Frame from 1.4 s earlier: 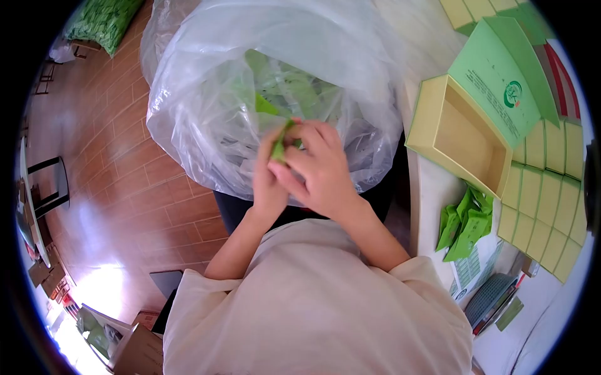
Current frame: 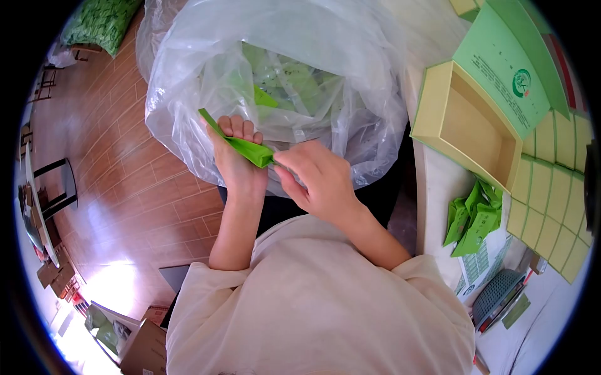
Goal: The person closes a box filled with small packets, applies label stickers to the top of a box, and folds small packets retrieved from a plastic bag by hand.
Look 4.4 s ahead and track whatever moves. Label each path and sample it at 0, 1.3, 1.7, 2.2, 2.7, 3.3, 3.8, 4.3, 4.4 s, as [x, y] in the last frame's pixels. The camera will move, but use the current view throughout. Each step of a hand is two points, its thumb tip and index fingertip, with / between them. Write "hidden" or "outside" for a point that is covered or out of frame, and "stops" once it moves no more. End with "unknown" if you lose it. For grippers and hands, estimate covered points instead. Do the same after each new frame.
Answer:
small green packet: [242, 146] [304, 144] [311, 161] [268, 147] [256, 156] [248, 160] [248, 155] [264, 144] [280, 129]
left hand: [225, 118]/[228, 134] [261, 115]/[288, 113] [303, 127]/[312, 117] [229, 116]/[245, 103] [246, 127]/[246, 144] [215, 136]/[239, 152] [220, 130]/[237, 145] [255, 125]/[264, 121] [266, 124]/[284, 110]
right hand: [281, 170]/[283, 160] [308, 140]/[312, 142] [320, 135]/[303, 147] [296, 176]/[304, 170] [293, 174]/[297, 168] [271, 172]/[289, 174] [287, 170]/[296, 177] [286, 183]/[284, 159] [301, 172]/[299, 144]

